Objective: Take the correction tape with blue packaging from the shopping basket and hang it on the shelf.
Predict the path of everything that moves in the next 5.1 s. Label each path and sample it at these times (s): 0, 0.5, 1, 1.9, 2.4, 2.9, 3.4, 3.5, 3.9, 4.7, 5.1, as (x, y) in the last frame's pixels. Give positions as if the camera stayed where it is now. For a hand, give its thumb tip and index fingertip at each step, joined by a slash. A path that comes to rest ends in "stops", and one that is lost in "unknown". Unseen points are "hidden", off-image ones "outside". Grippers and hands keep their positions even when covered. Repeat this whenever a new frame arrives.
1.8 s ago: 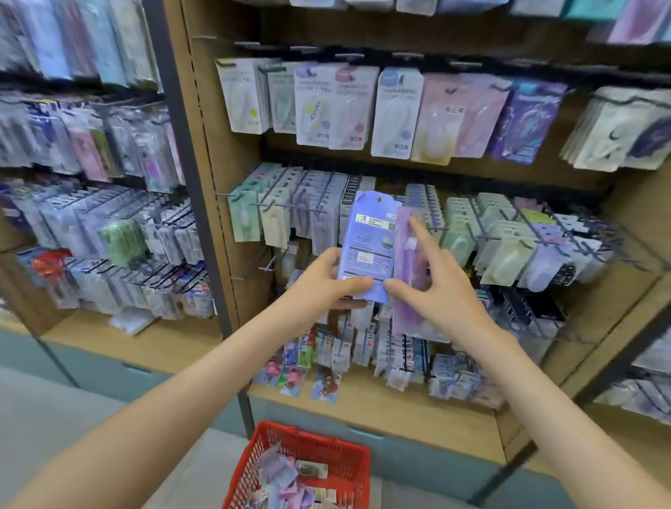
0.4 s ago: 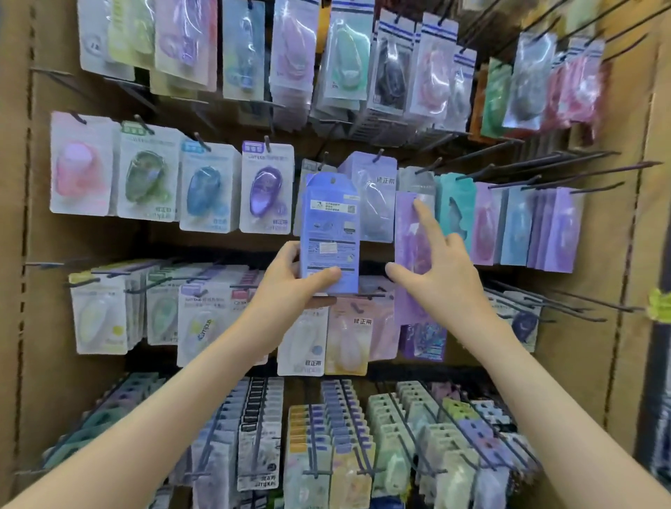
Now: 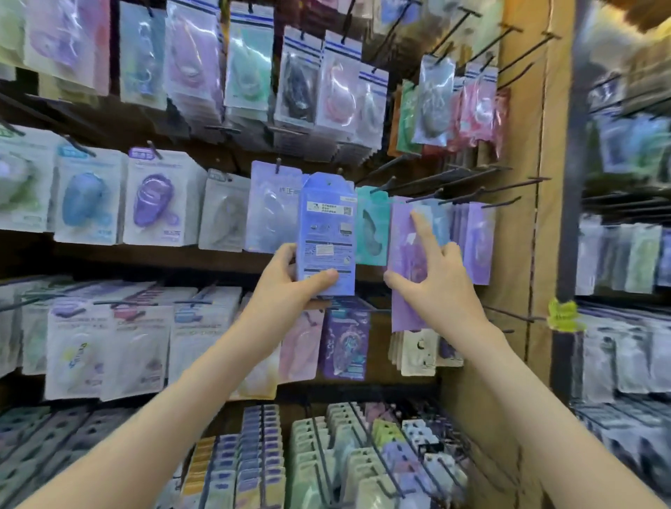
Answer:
blue boxed correction tape: (327, 235) (434, 225) (444, 234) (322, 234) (226, 267) (384, 234) (418, 230) (414, 226) (394, 215) (401, 213) (400, 214)
purple correction tape blister pack: (411, 262) (506, 240) (500, 244) (489, 245) stops
left hand: (335, 270)/(324, 250) (442, 255)/(428, 239) (449, 264)/(437, 244) (326, 285)/(315, 222) (217, 327)/(201, 252) (324, 261)/(331, 225) (356, 247)/(352, 203) (350, 249)/(350, 207) (326, 254)/(325, 213) (338, 249)/(338, 202) (322, 253)/(318, 216)
right hand: (385, 266)/(417, 203) (493, 235)/(522, 200) (487, 240)/(503, 209) (334, 244)/(334, 210) (197, 256)/(267, 213) (363, 225)/(402, 176) (401, 224)/(426, 181) (395, 223)/(419, 175) (376, 209)/(399, 168) (380, 201)/(396, 170) (378, 203)/(394, 171)

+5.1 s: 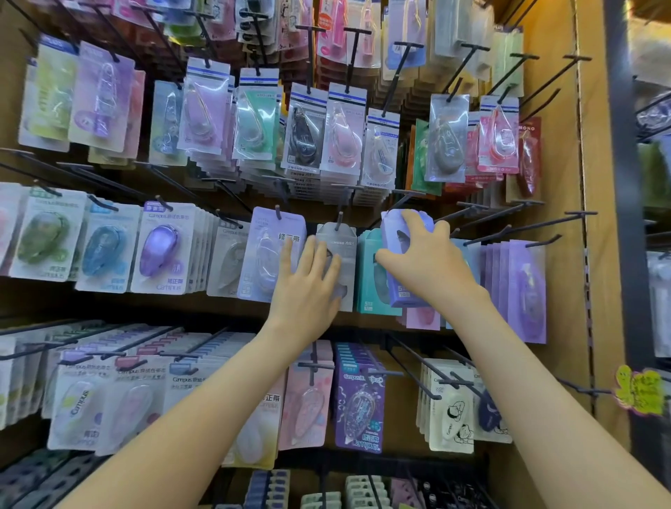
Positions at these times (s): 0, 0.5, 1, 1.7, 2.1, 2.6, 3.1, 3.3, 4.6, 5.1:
blue boxed correction tape: (407, 258) (397, 271) (386, 264) hidden hidden hidden hidden hidden (387, 270) (387, 270)
lavender-blue correction tape pack: hidden hidden hidden hidden hidden hidden hidden hidden outside (130, 363)
lavender-blue correction tape pack: hidden hidden hidden hidden hidden hidden hidden hidden outside (85, 344)
left hand: (327, 300)/(323, 260) (323, 279)/(312, 234) (305, 303)/(300, 260) outside unknown
right hand: (380, 247)/(399, 212) (372, 268)/(400, 221) (338, 297)/(359, 244) outside unknown

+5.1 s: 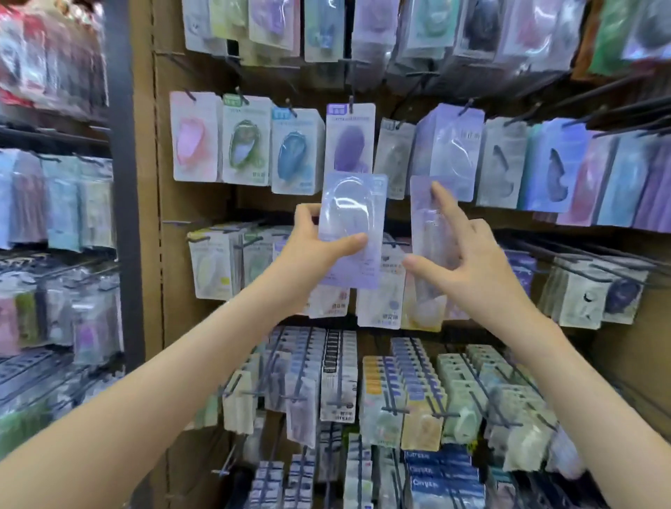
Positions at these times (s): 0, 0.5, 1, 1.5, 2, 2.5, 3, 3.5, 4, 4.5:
lavender-blue correction tape pack: (431, 239) (468, 144) (459, 149) (460, 142) (460, 142) hidden hidden hidden hidden hidden
lavender-blue correction tape pack: (351, 230) (382, 187) (385, 181) (399, 192) (434, 193) (477, 144) (463, 153) (456, 152) stops
left hand: (364, 235)/(336, 212) (394, 185)/(364, 171) (400, 178)/(370, 163) (408, 194)/(394, 163) (413, 186)/(418, 169) (379, 161)/(379, 122) (368, 168)/(363, 117) (371, 187)/(366, 147) outside/(275, 476) outside
right hand: (403, 252)/(439, 177) (440, 152)/(474, 95) (429, 159)/(486, 99) (424, 184)/(460, 106) (436, 226)/(440, 182) (454, 138)/(483, 95) (432, 148)/(476, 106) (405, 181)/(452, 129) (308, 496)/(318, 454) outside

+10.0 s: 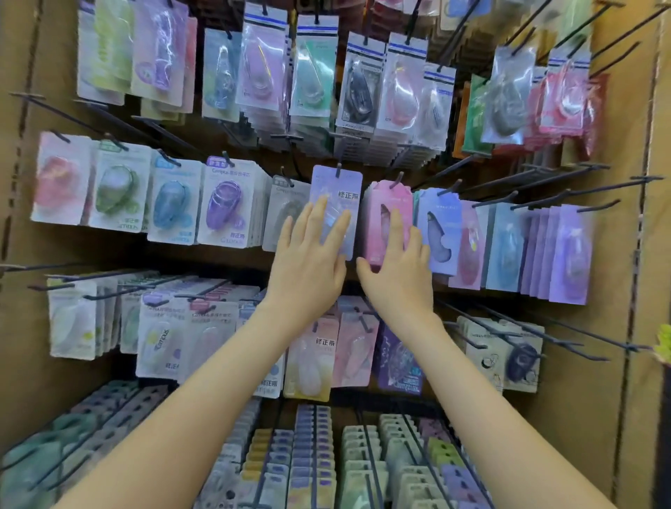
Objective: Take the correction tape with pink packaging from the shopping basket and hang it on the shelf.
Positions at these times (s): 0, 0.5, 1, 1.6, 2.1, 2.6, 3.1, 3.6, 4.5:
left hand: (337, 256)/(338, 220) outside outside outside outside outside outside outside outside
right hand: (360, 254)/(400, 206) outside outside outside outside outside outside outside outside

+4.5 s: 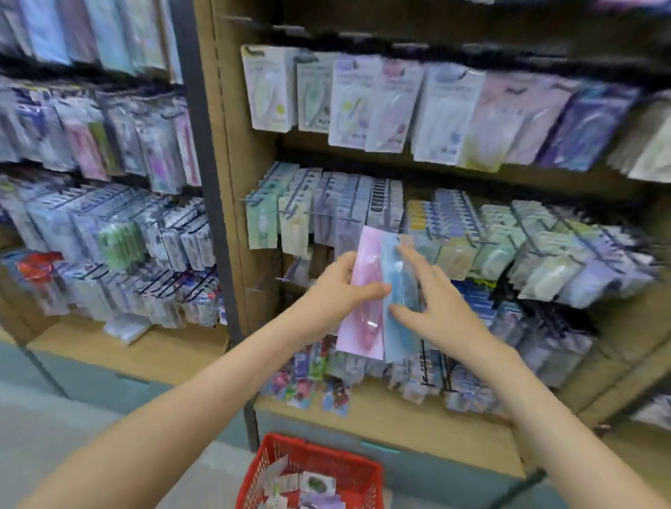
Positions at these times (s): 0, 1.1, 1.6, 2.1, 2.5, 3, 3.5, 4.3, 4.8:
light blue correction tape blister pack: (399, 298) outside outside outside outside outside outside hidden hidden
pink correction tape blister pack: (364, 293) outside outside outside outside outside outside hidden hidden
left hand: (387, 287)/(379, 270) outside outside outside outside outside outside (441, 429)/(422, 403) outside
right hand: (388, 302)/(395, 237) outside outside outside outside outside outside (480, 416)/(477, 368) outside/(337, 491)

